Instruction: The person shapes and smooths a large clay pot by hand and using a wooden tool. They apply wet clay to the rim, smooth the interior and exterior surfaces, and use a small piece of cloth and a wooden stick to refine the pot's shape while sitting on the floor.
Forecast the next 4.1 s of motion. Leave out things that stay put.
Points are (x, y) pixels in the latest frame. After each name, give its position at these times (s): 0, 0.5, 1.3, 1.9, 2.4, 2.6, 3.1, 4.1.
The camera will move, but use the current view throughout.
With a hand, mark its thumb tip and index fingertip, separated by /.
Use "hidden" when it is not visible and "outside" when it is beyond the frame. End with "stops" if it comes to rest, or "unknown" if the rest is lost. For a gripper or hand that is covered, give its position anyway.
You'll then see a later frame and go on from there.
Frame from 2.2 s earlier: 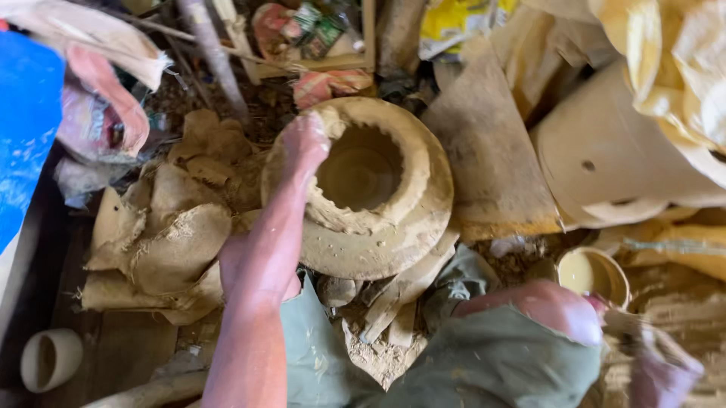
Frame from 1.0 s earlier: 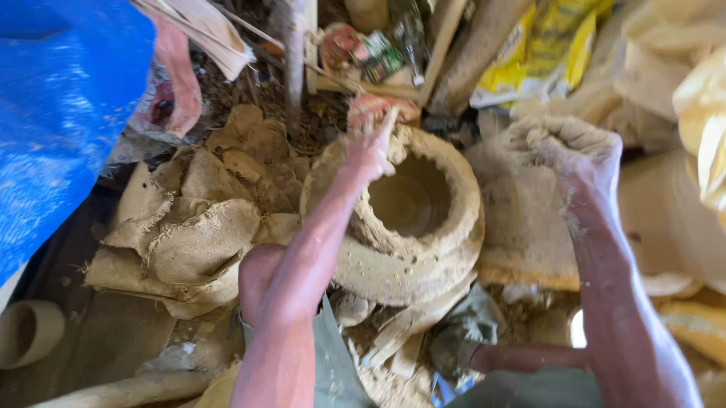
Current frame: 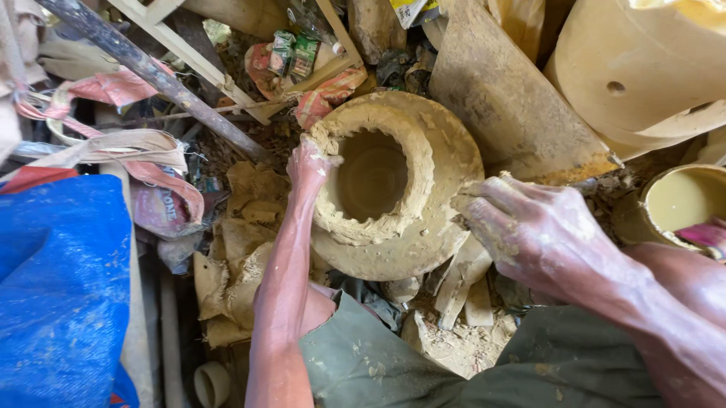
wet clay pot: (371, 176) (374, 180) (365, 177) (355, 183) (347, 187) (325, 200) stops
left hand: (332, 153)/(318, 163) (321, 156)/(316, 155) (309, 158)/(306, 154) (332, 155)/(314, 145) (326, 128)/(274, 114) (326, 141)/(336, 131) (403, 172)/(412, 179) (389, 174)/(392, 186)
right hand: (497, 249)/(475, 212) (538, 274)/(512, 217) (477, 242)/(455, 214) (432, 251)/(414, 230) (390, 199)/(374, 177) (389, 155)/(368, 143) (400, 163)/(405, 115) (445, 158)/(443, 123)

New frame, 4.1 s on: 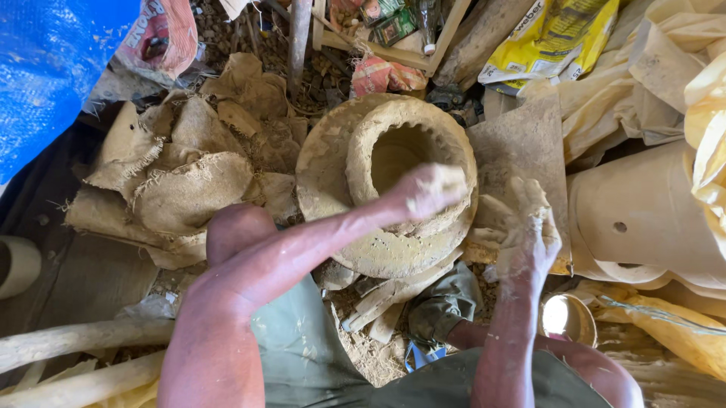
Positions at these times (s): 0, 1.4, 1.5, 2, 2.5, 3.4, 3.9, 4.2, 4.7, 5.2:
wet clay pot: (410, 163) (412, 152) (411, 151) (405, 146) (405, 152) (409, 159) (408, 164) (413, 159) (411, 167) (406, 159)
round pottery wheel: (386, 187) (389, 175) (388, 176) (379, 171) (382, 176) (383, 179) (383, 184) (383, 178) (386, 185) (378, 177)
left hand: (470, 188)/(454, 198) (379, 107)/(358, 94) (383, 111)/(363, 95) (368, 105)/(369, 98) (355, 146)/(334, 135) (363, 160)/(334, 150) (340, 141)/(313, 131) (366, 159)/(345, 146) (372, 175)/(344, 162) (357, 126)/(339, 118)
right hand: (539, 209)/(533, 183) (412, 132)/(416, 121) (408, 125)/(408, 120) (376, 154)/(372, 142) (372, 154)/(364, 148) (380, 161)/(383, 156) (386, 176)/(381, 164) (385, 171)/(373, 160) (388, 175)/(377, 167) (388, 186)/(385, 185)

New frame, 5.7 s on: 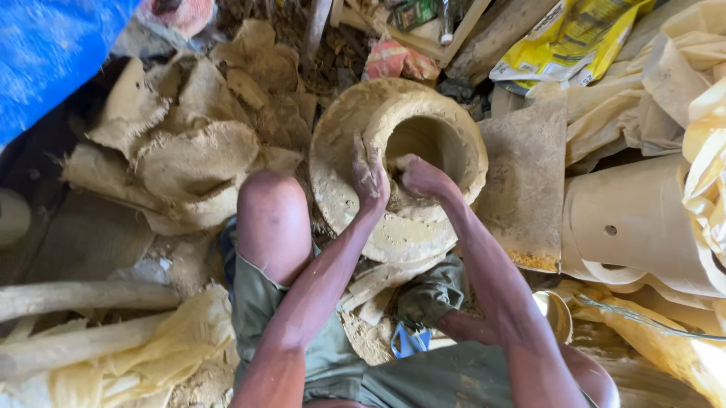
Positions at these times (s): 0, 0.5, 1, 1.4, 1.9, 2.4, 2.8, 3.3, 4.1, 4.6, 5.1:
wet clay pot: (425, 155) (432, 160) (426, 160) (440, 171) (451, 182) (483, 205) (452, 187) (452, 184) (482, 202) (487, 200) (482, 194)
round pottery wheel: (397, 172) (406, 173) (417, 180) (474, 202) (542, 262) (542, 262) (542, 262) (544, 258) (584, 286) (593, 284) (584, 272)
left hand: (375, 146)/(356, 134) (401, 173)/(371, 119) (393, 136)/(361, 104) (398, 160)/(380, 139) (415, 175)/(395, 148) (446, 209)/(438, 165) (439, 257)/(442, 211) (461, 245)/(464, 211) (480, 250)/(480, 225) (479, 253)/(480, 226) (480, 247)/(478, 220)
right hand: (409, 180)/(396, 173) (497, 211)/(497, 194) (483, 255)/(484, 235) (658, 401)/(679, 391) outside outside (498, 285)/(514, 266) (454, 254)/(466, 239) (503, 255)/(521, 241) (482, 245)/(489, 238) (516, 250)/(517, 244)

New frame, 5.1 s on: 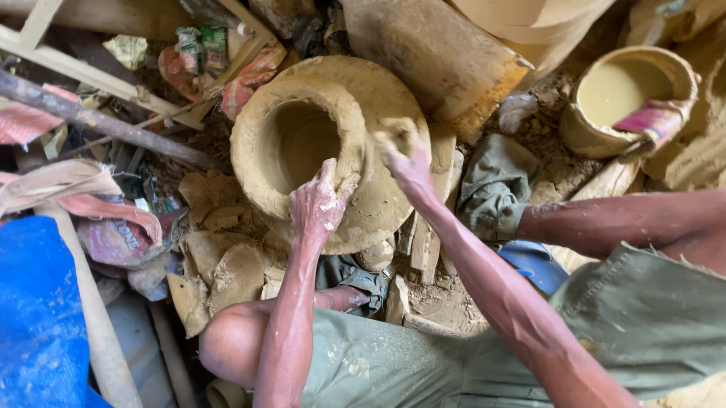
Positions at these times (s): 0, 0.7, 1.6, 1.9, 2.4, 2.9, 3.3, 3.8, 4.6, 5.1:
wet clay pot: (301, 145) (281, 147) (300, 155) (298, 144) (301, 155) (295, 153) stops
round pottery wheel: (337, 154) (275, 187) (329, 171) (330, 156) (336, 173) (320, 165) (322, 166) (324, 170) (321, 180) (312, 172)
left hand: (353, 174)/(333, 156) (343, 177)/(312, 154) (362, 207)/(331, 164) (353, 184)/(326, 154) (357, 203)/(322, 157) (354, 173)/(322, 145) (362, 194)/(330, 152) (348, 177)/(302, 131) (337, 179)/(284, 131) (352, 174)/(322, 149)
right hand: (380, 138)/(386, 126) (260, 161)/(272, 108) (389, 155)/(376, 138) (379, 169)/(372, 150) (395, 170)/(389, 158) (363, 231)/(365, 233) (385, 142)/(367, 118) (373, 210)/(371, 212) (372, 193)/(380, 200) (368, 193)/(370, 175)

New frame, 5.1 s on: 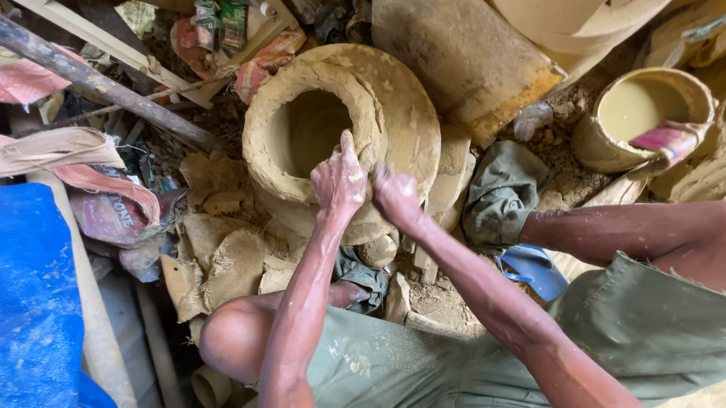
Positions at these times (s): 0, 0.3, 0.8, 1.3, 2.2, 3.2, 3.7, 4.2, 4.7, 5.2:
wet clay pot: (314, 133) (321, 137) (315, 138) (309, 131) (317, 133) (329, 151) (321, 136) (328, 136) (320, 141) (312, 136)
round pottery wheel: (345, 145) (352, 152) (347, 148) (346, 140) (351, 145) (362, 159) (362, 144) (368, 144) (358, 148) (343, 150)
left hand: (373, 156)/(344, 130) (362, 177)/(330, 126) (369, 164)/(340, 135) (366, 168)/(339, 138) (369, 164)/(345, 135) (377, 164)/(330, 129) (375, 179)/(351, 140) (375, 186)/(349, 128) (382, 168)/(350, 132) (364, 176)/(335, 146)
right hand: (384, 179)/(387, 161) (409, 160)/(420, 153) (373, 186)/(376, 184) (384, 135)/(375, 116) (391, 167)/(392, 146) (372, 242)/(373, 231) (405, 150)/(398, 128) (423, 169)/(416, 144) (393, 184)/(394, 165) (405, 139)/(394, 119)

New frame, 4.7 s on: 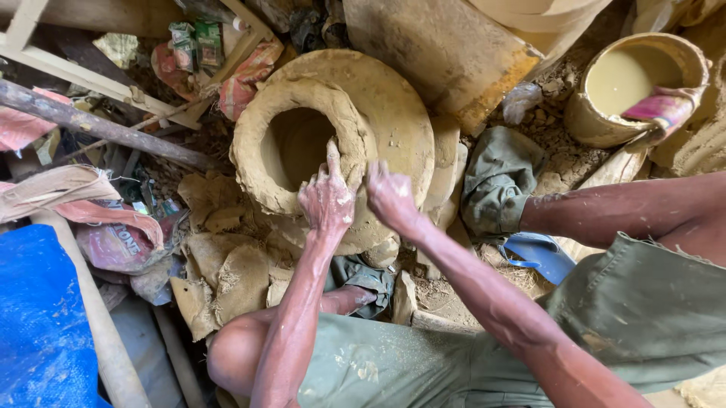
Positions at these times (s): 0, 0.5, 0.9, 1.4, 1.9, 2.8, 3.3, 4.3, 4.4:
wet clay pot: (302, 147) (294, 143) (284, 138) (272, 119) (307, 136) (293, 161) (311, 125) (307, 116) (311, 117)
round pottery wheel: (338, 152) (324, 156) (298, 167) (290, 146) (331, 153) (320, 160) (318, 145) (311, 142) (307, 144)
small muddy pink cloth: (661, 110) (661, 110) (661, 110) (661, 110) (661, 110) hidden hidden (264, 130) (255, 100)
left hand: (365, 170)/(329, 137) (347, 180)/(316, 151) (333, 172)/(294, 139) (230, 198)/(214, 217) (290, 215)/(270, 225) (277, 230)/(277, 233) (239, 209)/(247, 212) (343, 219)/(357, 221) (334, 222)/(344, 226)
right hand: (380, 184)/(379, 165) (385, 139)/(372, 119) (345, 251)/(336, 241) (551, 74)/(545, 72) outside (591, 52)/(593, 37) (571, 51)/(577, 21) (242, 162)/(228, 157) (233, 129)/(226, 124)

